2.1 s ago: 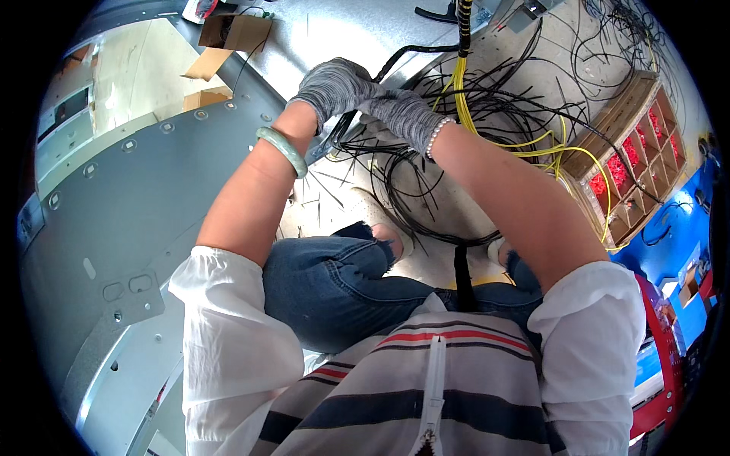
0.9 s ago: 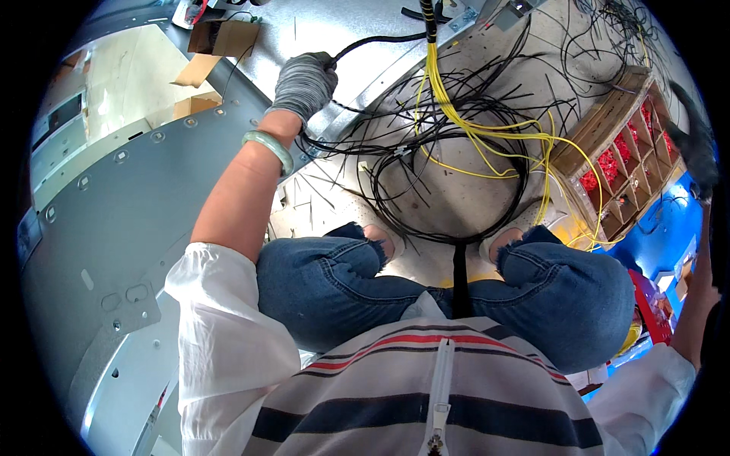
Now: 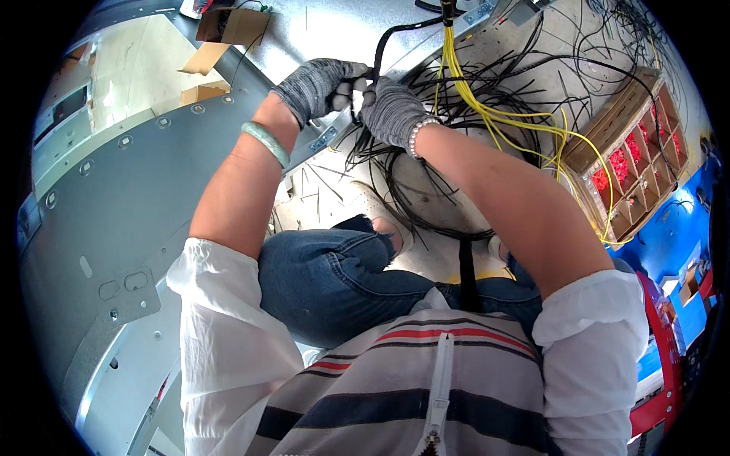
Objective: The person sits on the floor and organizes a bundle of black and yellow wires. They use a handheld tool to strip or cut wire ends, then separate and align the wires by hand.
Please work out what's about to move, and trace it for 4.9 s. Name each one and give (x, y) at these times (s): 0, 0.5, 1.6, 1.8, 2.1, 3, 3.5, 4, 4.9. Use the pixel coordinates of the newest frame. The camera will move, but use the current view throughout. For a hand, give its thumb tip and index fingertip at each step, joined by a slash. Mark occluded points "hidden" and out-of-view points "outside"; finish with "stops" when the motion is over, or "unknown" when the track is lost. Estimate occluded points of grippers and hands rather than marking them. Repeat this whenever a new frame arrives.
bundle of black wires: (365, 114) (357, 115) (330, 112) (333, 103) (321, 104) (320, 91) (350, 170) (385, 280) (554, 340)
small wooden folding stool: hidden hidden hidden hidden hidden hidden (425, 330) (434, 351) (434, 351)
left hand: (364, 64)/(369, 75) (379, 76)/(382, 79) (352, 50)/(348, 53) (332, 51)/(334, 45) (331, 62)/(328, 55) (335, 62)/(315, 58) (363, 110)/(364, 120) (383, 227)/(397, 225) (266, 109)/(278, 105)
right hand: (361, 109)/(373, 98) (375, 104)/(390, 80) unknown

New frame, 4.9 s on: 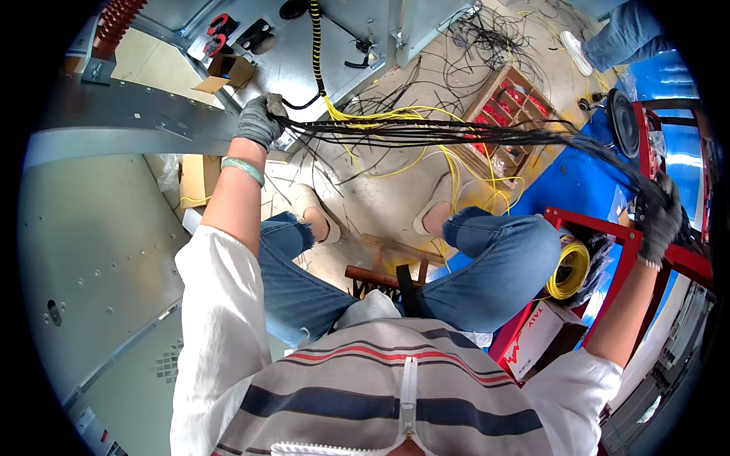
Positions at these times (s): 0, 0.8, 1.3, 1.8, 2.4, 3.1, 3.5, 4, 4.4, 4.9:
bundle of black wires: (422, 133) (417, 229) (471, 250) (440, 129) (599, 289) (483, 335) (507, 286) (509, 274) (514, 224) (414, 230)
left hand: (271, 95)/(279, 92) (411, 239)/(409, 201) (446, 245)/(428, 231) (256, 127)/(246, 99) (342, 134)/(324, 106) (475, 334)/(481, 319) (464, 301)/(458, 300) (469, 293)/(480, 283) (452, 268)/(457, 260) (387, 276)/(400, 226)
right hand: (659, 182)/(660, 173) (443, 255)/(442, 247) (476, 307)/(487, 294) (573, 285)/(577, 284) (590, 327)/(574, 319) (493, 348)/(499, 337) unknown

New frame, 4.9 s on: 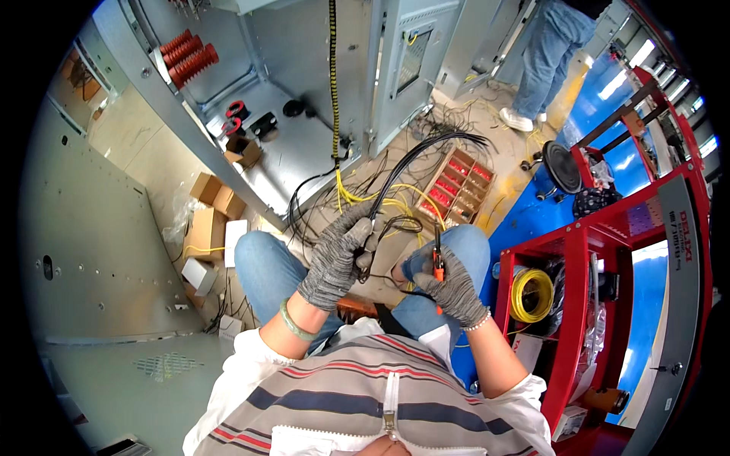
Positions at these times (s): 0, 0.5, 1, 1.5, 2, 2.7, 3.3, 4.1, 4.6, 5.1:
bundle of black wires: (380, 199) (387, 221) (394, 224) (399, 219) (389, 218) (366, 210) (381, 175) (399, 214) (431, 235) (457, 217)
orange-handled wire stripper: (438, 260) (415, 243) (422, 245) (425, 244) (420, 241) (448, 213) (423, 232) hidden hidden hidden
left hand: (367, 221)/(373, 206) (371, 230)/(388, 224) (377, 235)/(391, 234) (386, 234)/(396, 245) (380, 238)/(382, 252) (367, 225)/(377, 222) (394, 218)/(394, 221) (395, 241)/(398, 234) (402, 270)/(412, 260) (420, 258)/(419, 246)
right hand: (416, 278)/(426, 258) (418, 257)/(430, 224) (420, 265)/(432, 233) (422, 264)/(426, 238) (424, 259)/(430, 227) (455, 228)/(462, 193) (446, 247)/(445, 206) unknown

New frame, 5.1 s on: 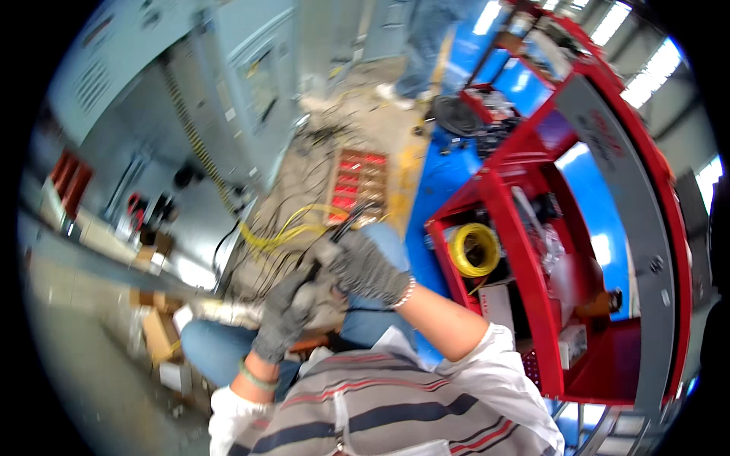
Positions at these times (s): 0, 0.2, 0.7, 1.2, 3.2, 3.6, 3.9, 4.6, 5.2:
bundle of black wires: (336, 237) (304, 255) (342, 265) (294, 261) (360, 281) (351, 310) (356, 318) (313, 312) (308, 304)
left hand: (318, 295)/(316, 281) (298, 293)/(306, 287) (327, 299)/(333, 283) (293, 283)/(302, 268) (352, 301)/(353, 278) (341, 321)/(332, 297) (340, 330)/(336, 311) (297, 304)/(291, 298) (296, 292)/(307, 295)
right hand: (337, 256)/(332, 244) (425, 180)/(427, 168) (662, 144)/(663, 151) (659, 146)/(643, 117) unknown

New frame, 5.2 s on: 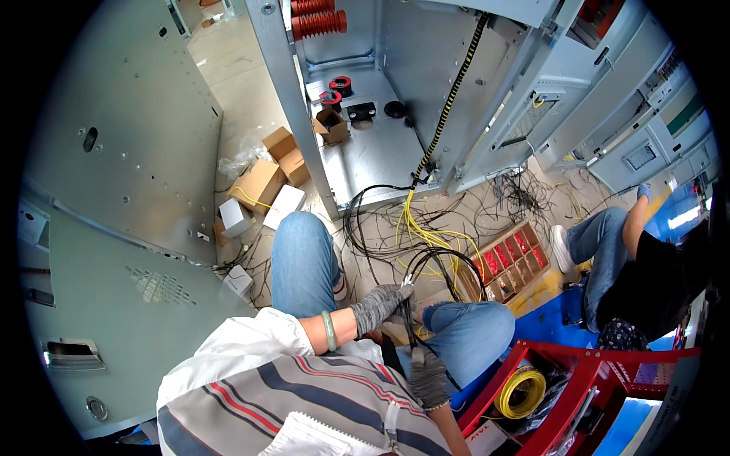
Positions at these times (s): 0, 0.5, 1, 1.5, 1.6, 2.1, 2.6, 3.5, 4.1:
bundle of black wires: (408, 308) (415, 324) (395, 323) (400, 323) (406, 325) (406, 323) (407, 321) (413, 323) (431, 301)
left hand: (410, 290)/(413, 301) (417, 313)/(415, 321) (378, 306)/(377, 307) (391, 320)/(389, 321) (395, 320)/(394, 318) (393, 311)/(388, 310) (395, 314)/(390, 312) (403, 294)/(410, 300) (434, 281)/(441, 289)
right hand: (415, 354)/(410, 352) (428, 368)/(424, 369) (413, 366)/(415, 366) (414, 368)/(419, 367) (417, 366)/(421, 367) (417, 363)/(421, 368) (418, 364)/(422, 370) (426, 366)/(428, 366) (444, 358)/(429, 363)

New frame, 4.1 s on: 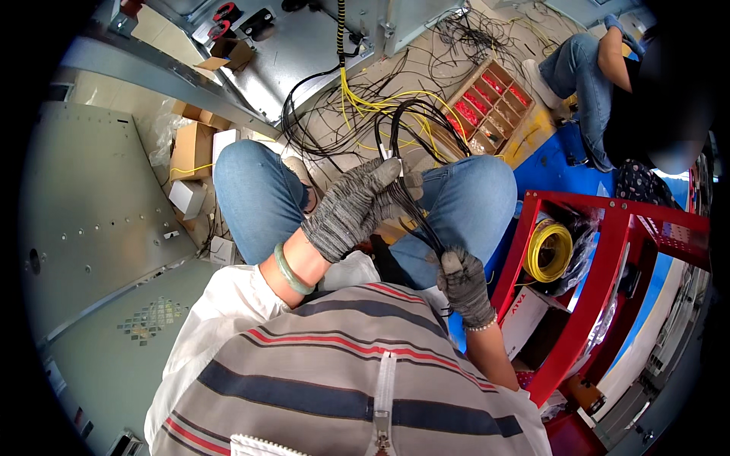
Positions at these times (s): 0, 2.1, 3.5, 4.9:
bundle of black wires: (401, 188) (421, 212) (420, 203) (437, 43)
left hand: (389, 164)/(407, 169) (427, 231)/(424, 194) (421, 213)/(419, 212) (411, 61)/(410, 58)
right hand: (446, 253)/(431, 262) (430, 217)/(426, 213) (435, 205)/(433, 208) (478, 147)/(477, 136)

